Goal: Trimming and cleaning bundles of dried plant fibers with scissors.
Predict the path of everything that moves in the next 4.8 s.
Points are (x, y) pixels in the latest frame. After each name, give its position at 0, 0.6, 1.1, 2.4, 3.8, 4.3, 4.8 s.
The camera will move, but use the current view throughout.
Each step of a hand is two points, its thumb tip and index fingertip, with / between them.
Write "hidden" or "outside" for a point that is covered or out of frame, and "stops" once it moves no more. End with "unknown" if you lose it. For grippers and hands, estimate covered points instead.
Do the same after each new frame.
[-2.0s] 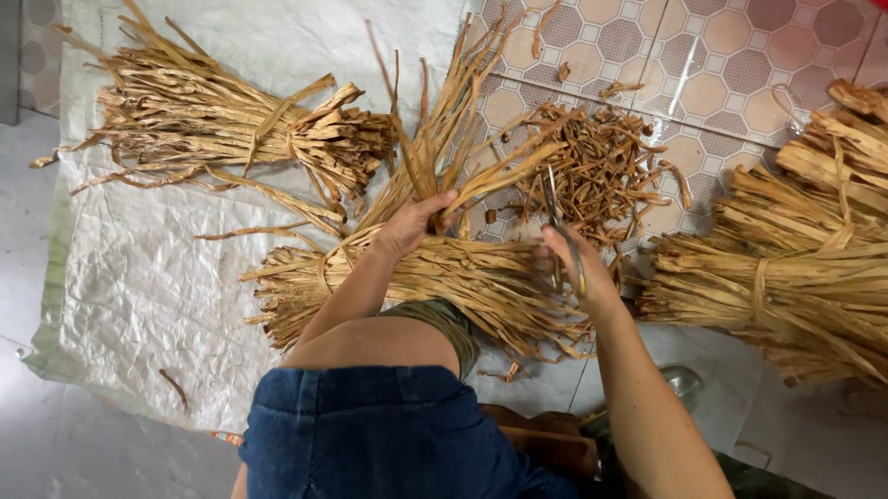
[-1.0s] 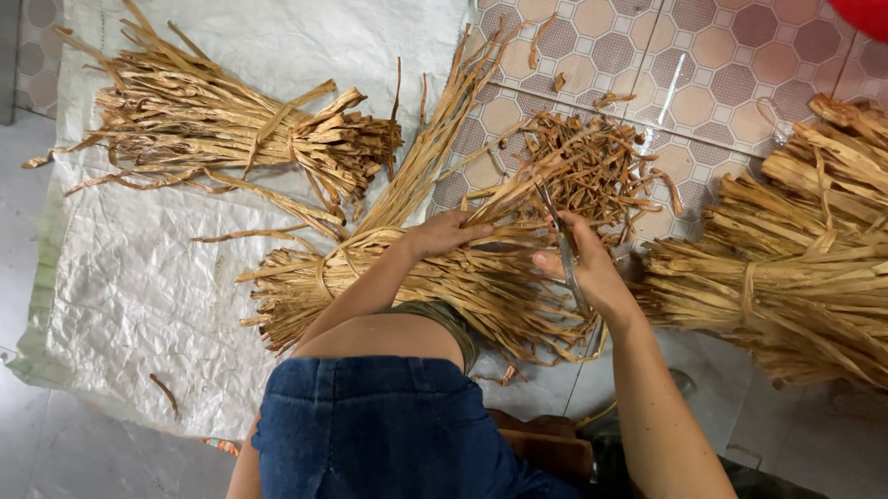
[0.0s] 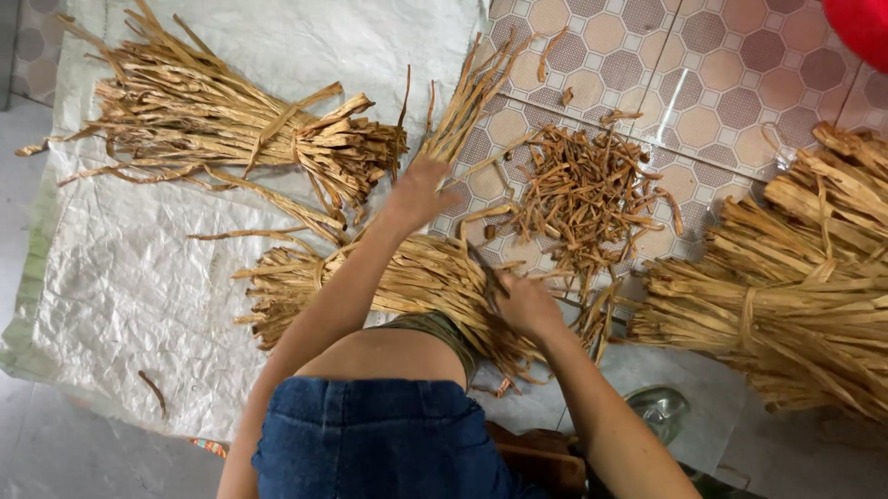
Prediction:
large metal scissors: (491, 277) (490, 276) (556, 267) (624, 229) (569, 239) (559, 241) (542, 246)
left hand: (463, 199)/(447, 171) (461, 211)/(458, 197) (469, 189)/(469, 199) (479, 212)/(469, 227) (464, 207)/(456, 229) (460, 203)/(471, 199) (450, 196)/(446, 206)
right hand: (499, 290)/(499, 277) (496, 295)/(493, 270) (538, 274)/(554, 251) (595, 238)/(601, 222) (563, 251)/(553, 249) (557, 254)/(541, 251) (543, 264)/(530, 263)

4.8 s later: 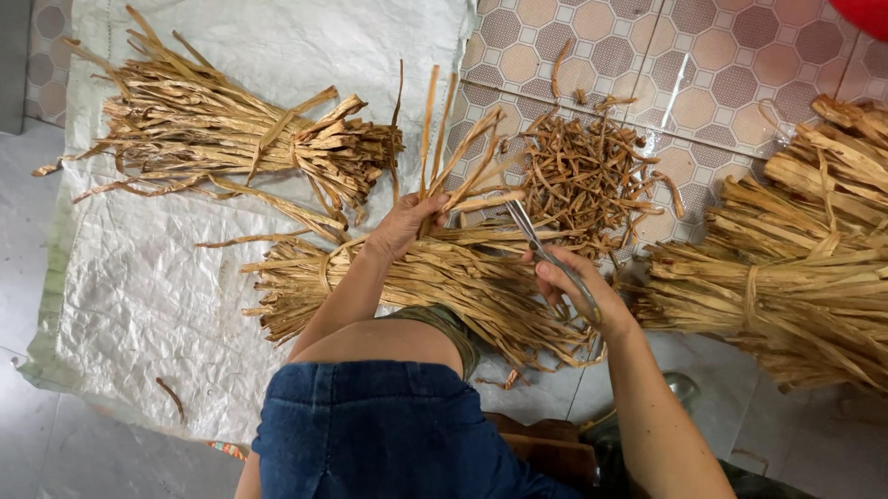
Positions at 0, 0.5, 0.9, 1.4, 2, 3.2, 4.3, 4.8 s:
large metal scissors: (537, 245) (544, 251) (578, 232) (546, 243) (489, 255) (521, 237) (668, 194) (616, 178)
tied bundle of dried fibers: (412, 277) (411, 280) (405, 277) (407, 278) (404, 283) (403, 273) (357, 263) outside
left hand: (445, 198)/(442, 209) (449, 201)/(444, 218) (461, 206)/(458, 219) (472, 216)/(463, 231) (462, 247)/(467, 220) (434, 214)/(438, 212) (398, 271)/(403, 204) outside
right hand: (538, 264)/(526, 262) (530, 259)/(525, 259) (571, 253)/(556, 240) (531, 258)/(533, 251) (487, 276)/(496, 258) (508, 251)/(516, 234) (650, 217)/(631, 214) (598, 199)/(594, 191)

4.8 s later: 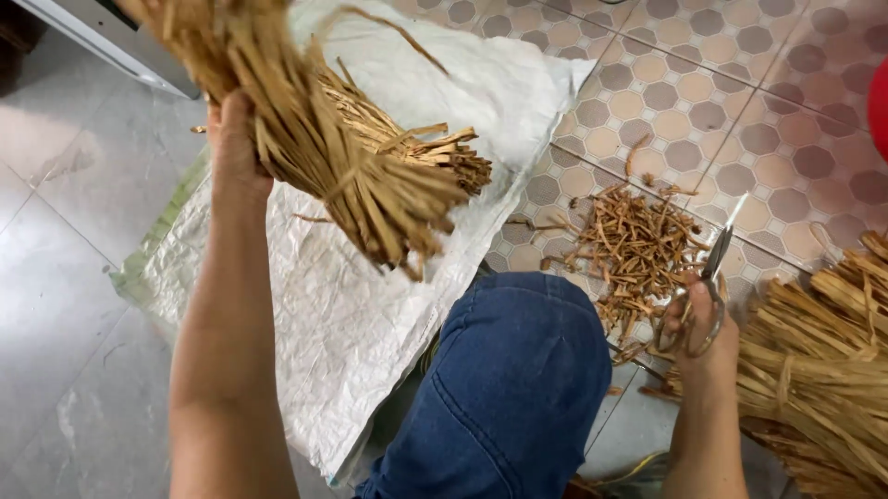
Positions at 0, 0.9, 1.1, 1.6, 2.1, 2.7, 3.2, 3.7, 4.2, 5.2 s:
large metal scissors: (710, 272) (650, 313) (731, 318) outside outside outside outside (847, 402) outside outside
tied bundle of dried fibers: (284, 111) (395, 165) (352, 190) stops
tied bundle of long dried fibers: (812, 395) (812, 395) (812, 395) outside outside outside (767, 141) (823, 120) (835, 163) (794, 169)
left hand: (247, 90)/(241, 69) (469, 161)/(449, 152) (638, 156)/(645, 112) (826, 393)/(857, 366) (855, 390)/(877, 352) outside (714, 103)/(787, 125) (729, 72)/(821, 73) (774, 107)/(839, 119) (765, 140)/(806, 143)
right hand: (695, 281)/(686, 279) (640, 316)/(634, 312) (711, 325)/(700, 312) outside outside outside (843, 440)/outside (767, 413)/(864, 378) (830, 405)/outside (846, 389)/outside

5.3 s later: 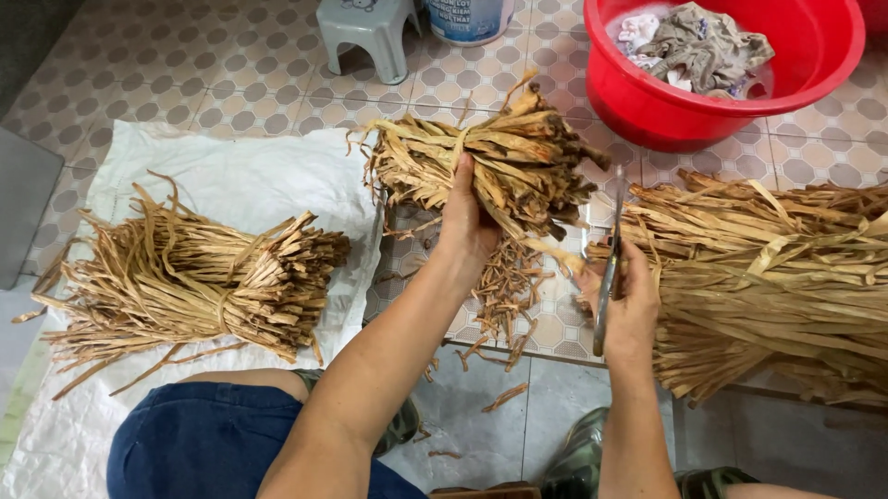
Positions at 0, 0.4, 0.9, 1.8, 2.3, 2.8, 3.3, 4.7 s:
large metal scissors: (613, 254) (610, 242) (597, 275) (601, 257) (635, 259) (615, 267) (581, 279) (564, 301)
tied bundle of long dried fibers: (479, 164) (487, 179) (439, 147) (405, 137) (408, 108) (390, 168) (396, 306) (409, 311)
left hand: (464, 154)/(494, 151) (488, 174)/(503, 176) (473, 154)/(462, 148) (484, 175)/(443, 150) (483, 167)/(446, 137) (397, 155)/(380, 168) (303, 391)/(323, 335) (430, 358)/(444, 337)
right hand: (576, 272)/(614, 239) (575, 259)/(603, 235) (559, 293)/(588, 262) (571, 272)/(578, 258) (615, 264)/(612, 256) (595, 277)/(596, 271) (563, 287)/(565, 282) (550, 308)/(550, 302)

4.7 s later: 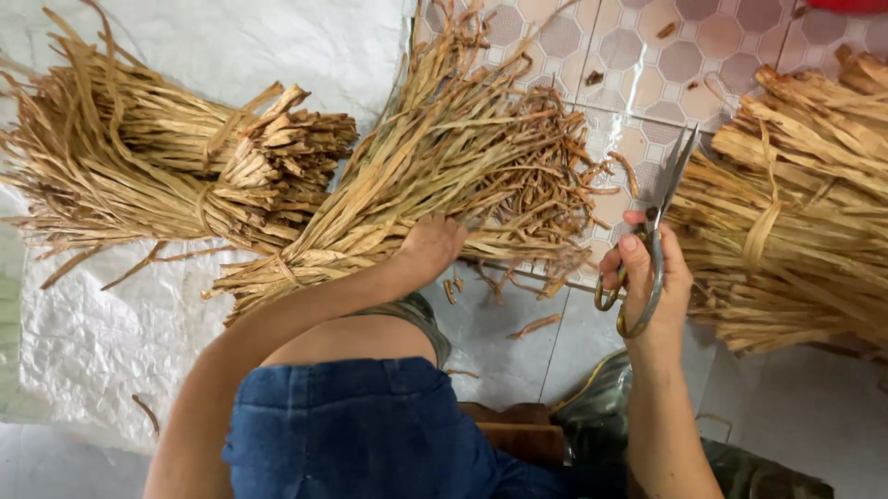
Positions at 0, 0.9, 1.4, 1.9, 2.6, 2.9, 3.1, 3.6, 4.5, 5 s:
large metal scissors: (651, 225) (605, 235) (605, 231) (621, 234) (588, 249) (542, 261) (542, 272) (546, 259) (552, 258) (567, 255)
left hand: (437, 249)/(454, 223) (444, 213)/(447, 182) (434, 255)/(462, 233) (477, 222)/(490, 226) (469, 195)/(472, 201) (463, 195)/(467, 195) (470, 203)/(470, 203) (472, 204)/(467, 203) (479, 213)/(480, 210) (482, 219)/(480, 229)
right hand: (627, 234)/(625, 219) (585, 248)/(585, 230) (591, 244)/(591, 229) (593, 252)/(594, 229) (555, 263)/(567, 243) (525, 286)/(530, 263) (515, 282)/(528, 251) (523, 282)/(536, 256) (528, 280)/(538, 256) (543, 270)/(552, 244)

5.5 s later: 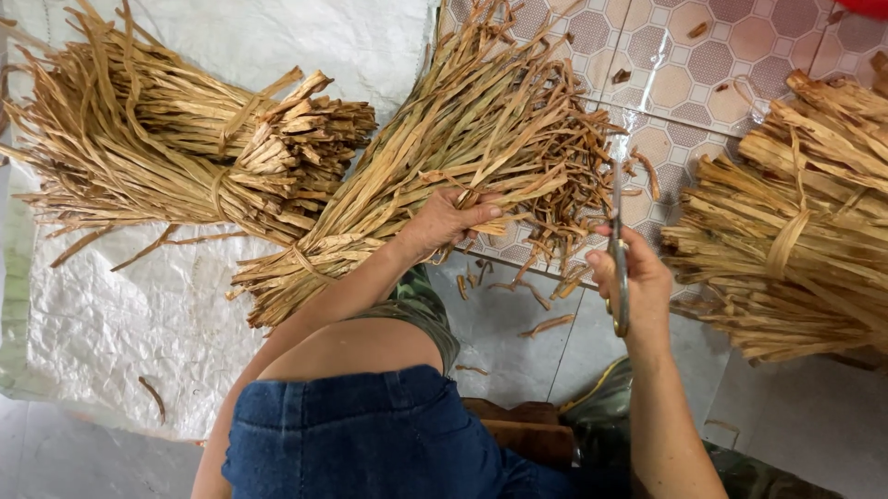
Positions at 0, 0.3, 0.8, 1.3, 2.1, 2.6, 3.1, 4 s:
large metal scissors: (616, 243) (584, 252) (625, 241) (573, 258) (610, 244) (649, 240) (572, 247) (576, 245)
left hand: (498, 212)/(499, 202) (495, 209)/(497, 199) (499, 218)/(502, 206) (504, 241)/(497, 239) (506, 226)/(508, 223) (506, 230)/(509, 226) (509, 235)/(509, 230) (512, 245)/(503, 245)
right hand: (580, 259)/(596, 234) (555, 278)/(579, 246) (588, 268)/(610, 238) (577, 302)/(587, 250) (589, 264)/(596, 253) (621, 255)/(623, 251) (558, 263)/(555, 253) (562, 257)/(555, 257)

